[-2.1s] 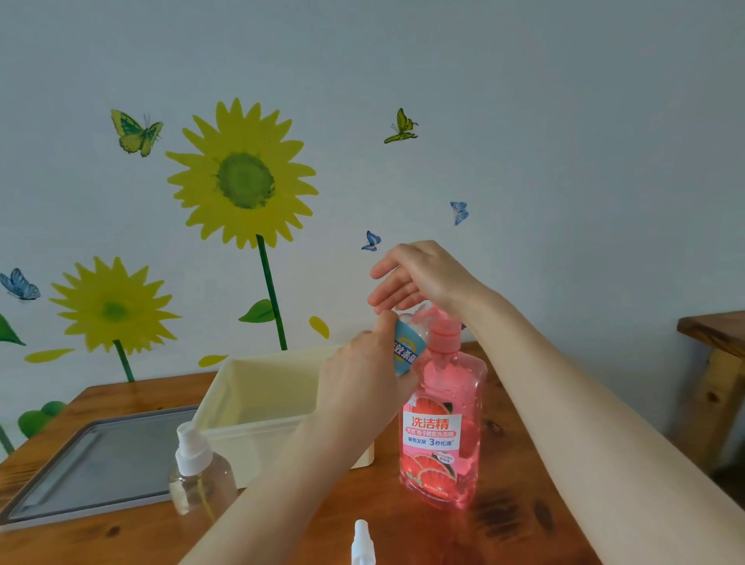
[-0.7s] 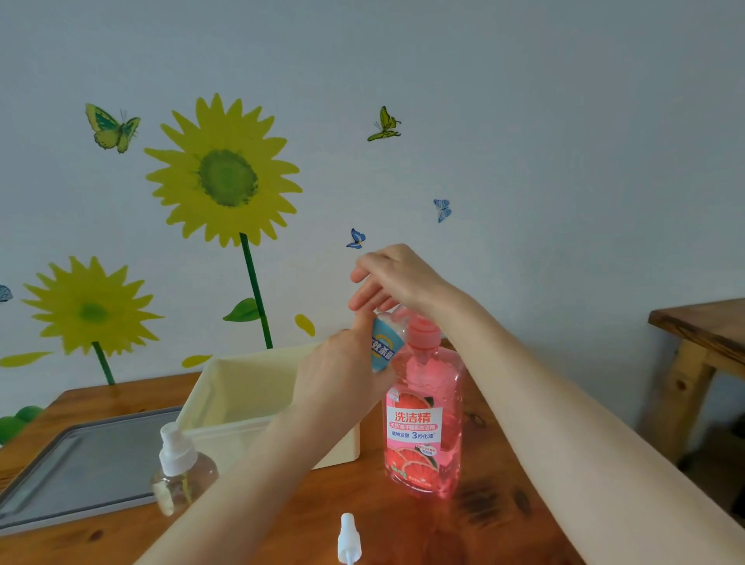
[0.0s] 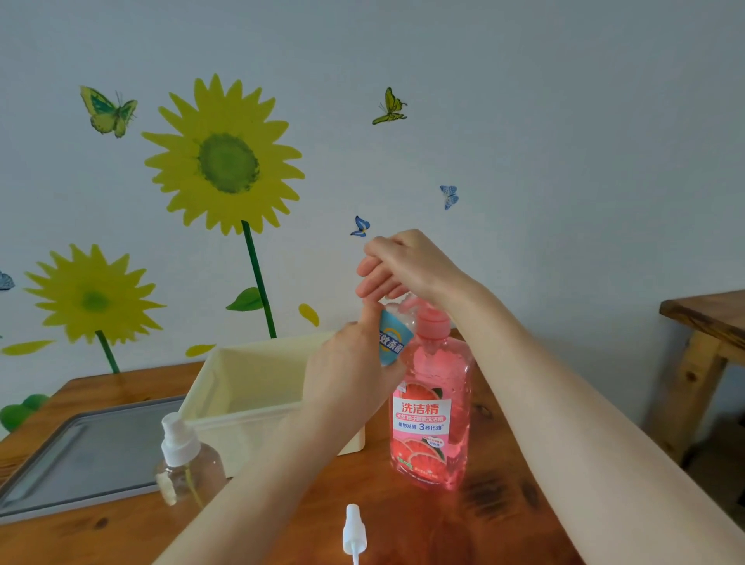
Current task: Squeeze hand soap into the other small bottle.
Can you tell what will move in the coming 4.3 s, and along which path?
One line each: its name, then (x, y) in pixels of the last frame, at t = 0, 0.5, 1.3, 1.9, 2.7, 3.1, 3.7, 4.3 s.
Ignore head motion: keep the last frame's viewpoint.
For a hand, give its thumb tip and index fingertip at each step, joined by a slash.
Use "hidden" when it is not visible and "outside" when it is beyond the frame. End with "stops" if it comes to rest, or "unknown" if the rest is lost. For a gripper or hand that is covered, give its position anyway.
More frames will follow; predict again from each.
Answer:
left hand: (415, 334)/(382, 299) (411, 326)/(380, 279) (407, 330)/(379, 297) (404, 330)/(376, 290) (405, 335)/(380, 283) (408, 336)/(381, 288) (407, 334)/(379, 285) (406, 343)/(383, 310)
right hand: (367, 251)/(356, 280) (368, 248)/(353, 277) (369, 236)/(351, 261) (368, 246)/(352, 268) (366, 249)/(352, 272) (366, 248)/(352, 272) (361, 252)/(350, 273) (371, 250)/(354, 273)

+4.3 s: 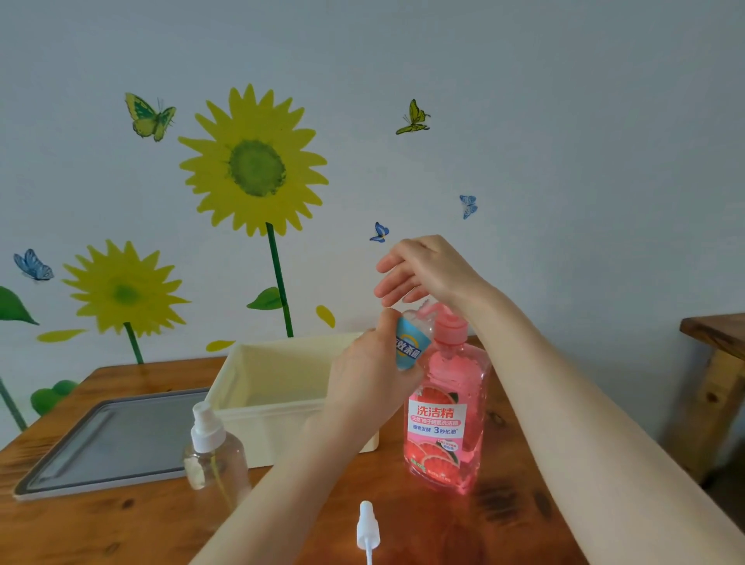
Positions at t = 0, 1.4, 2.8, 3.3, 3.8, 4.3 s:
left hand: (425, 348)/(403, 315) (427, 336)/(401, 298) (420, 325)/(409, 292) (440, 349)/(410, 321) (437, 342)/(407, 302) (439, 336)/(406, 288)
right hand: (394, 256)/(377, 278) (392, 247)/(373, 268) (394, 240)/(383, 258) (395, 266)/(384, 288) (388, 263)/(380, 293) (392, 258)/(380, 281)

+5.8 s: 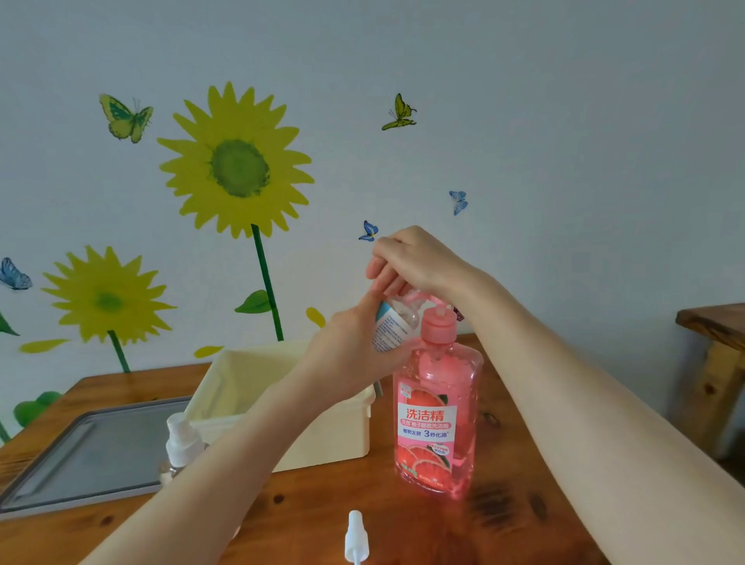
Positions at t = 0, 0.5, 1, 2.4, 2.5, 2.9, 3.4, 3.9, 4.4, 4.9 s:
left hand: (419, 340)/(393, 281) (423, 342)/(395, 283) (411, 351)/(393, 305) (417, 342)/(395, 292) (414, 350)/(395, 304) (416, 350)/(392, 308) (414, 348)/(393, 294) (416, 341)/(393, 290) (416, 345)/(391, 304) (414, 351)/(391, 306)
right hand: (378, 251)/(367, 277) (380, 253)/(368, 278) (373, 257)/(363, 281) (375, 243)/(362, 259) (373, 253)/(362, 269) stops

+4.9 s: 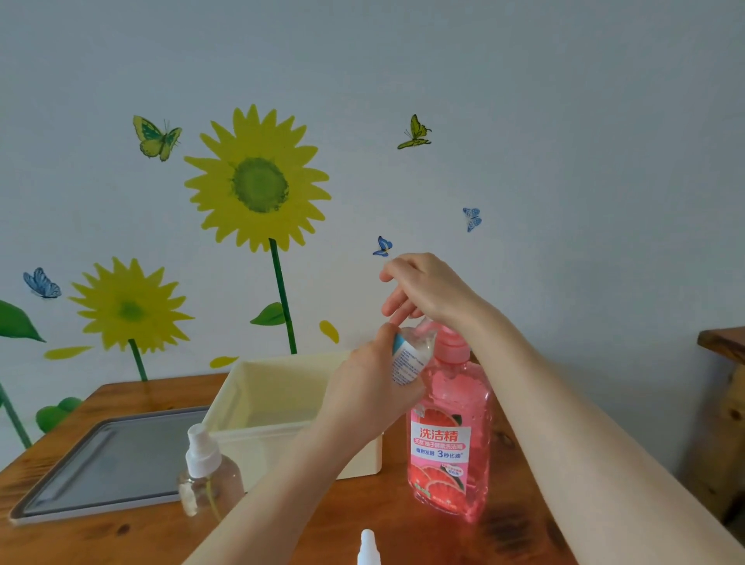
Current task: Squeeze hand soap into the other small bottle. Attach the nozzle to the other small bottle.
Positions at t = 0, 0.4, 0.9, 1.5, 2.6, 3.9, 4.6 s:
small clear bottle with blue label: (409, 361) (403, 354) (392, 365) (315, 403) (253, 558) (262, 462) (248, 455)
white spray nozzle with tube: (368, 550) (368, 550) (368, 550) (368, 550) (346, 546) (244, 199) (228, 348)
left hand: (429, 368)/(406, 323) (440, 354)/(409, 329) (424, 358)/(390, 335) (358, 398)/(306, 363) (301, 545)/(246, 490) (306, 456)/(249, 401) (301, 448)/(241, 405)
right hand: (388, 271)/(380, 283) (383, 257)/(377, 275) (386, 242)/(394, 272) (345, 295)/(342, 310) (336, 552)/(354, 551) (231, 197)/(242, 227) (213, 349)/(238, 366)

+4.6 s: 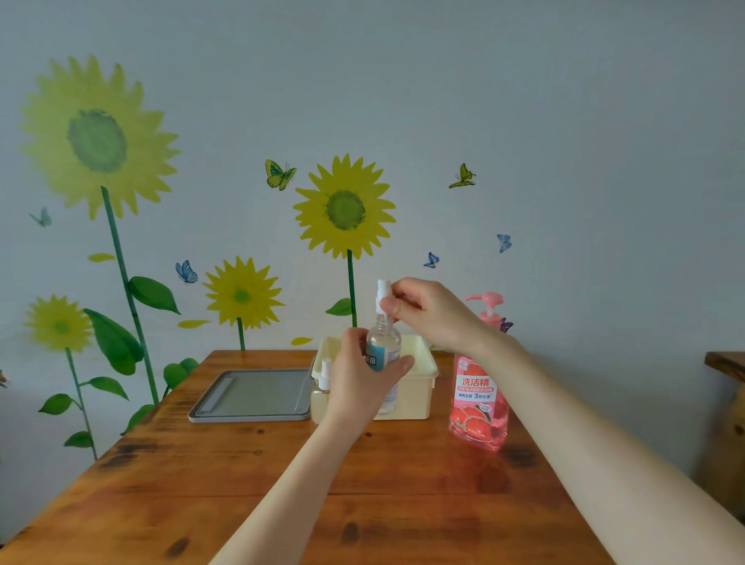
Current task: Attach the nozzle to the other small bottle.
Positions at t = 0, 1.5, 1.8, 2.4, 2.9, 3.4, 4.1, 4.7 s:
white spray nozzle with tube: (383, 298) (383, 304) (385, 306) (385, 310) (376, 310) (380, 307) (386, 303) (362, 305)
left hand: (411, 353)/(378, 332) (410, 348)/(377, 328) (410, 350)/(378, 329) (408, 354)/(376, 334) (406, 350)/(371, 331) (412, 352)/(385, 331) (411, 348)/(375, 339) (400, 338)/(366, 326)
right hand: (378, 297)/(381, 310) (380, 303)/(382, 285) (376, 305)/(381, 292) (368, 310)/(377, 294) (370, 316)/(367, 293) (375, 312)/(363, 304) (375, 304)/(371, 305) (411, 343)/(393, 323)

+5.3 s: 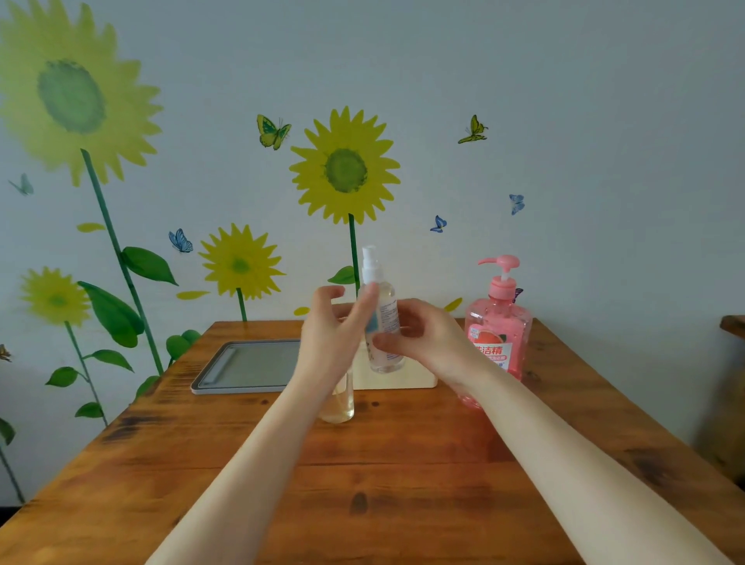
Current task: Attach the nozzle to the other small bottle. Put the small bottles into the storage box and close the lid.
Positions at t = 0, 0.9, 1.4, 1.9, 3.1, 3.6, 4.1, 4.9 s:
small clear bottle with blue label: (383, 324) (386, 327) (382, 345) (391, 339) stops
white spray nozzle with tube: (371, 264) (360, 326) (360, 349) (358, 339) stops
clear spray bottle with pale yellow label: (339, 395) (339, 395) (339, 395) (339, 395) (359, 298) (390, 302) (378, 352) hidden
left hand: (372, 282)/(349, 286) (320, 344)/(331, 339) (325, 334)/(332, 336) (314, 326)/(326, 312) (364, 285)/(340, 296) (351, 337)/(343, 320) (345, 332)/(344, 335) (272, 338)/(269, 330)
right hand: (371, 333)/(372, 308) (396, 338)/(392, 325) (397, 344)/(395, 346) (378, 317)/(376, 303) (332, 316)/(342, 277) (394, 316)/(378, 283) (389, 342)/(374, 338) (361, 333)/(363, 329)

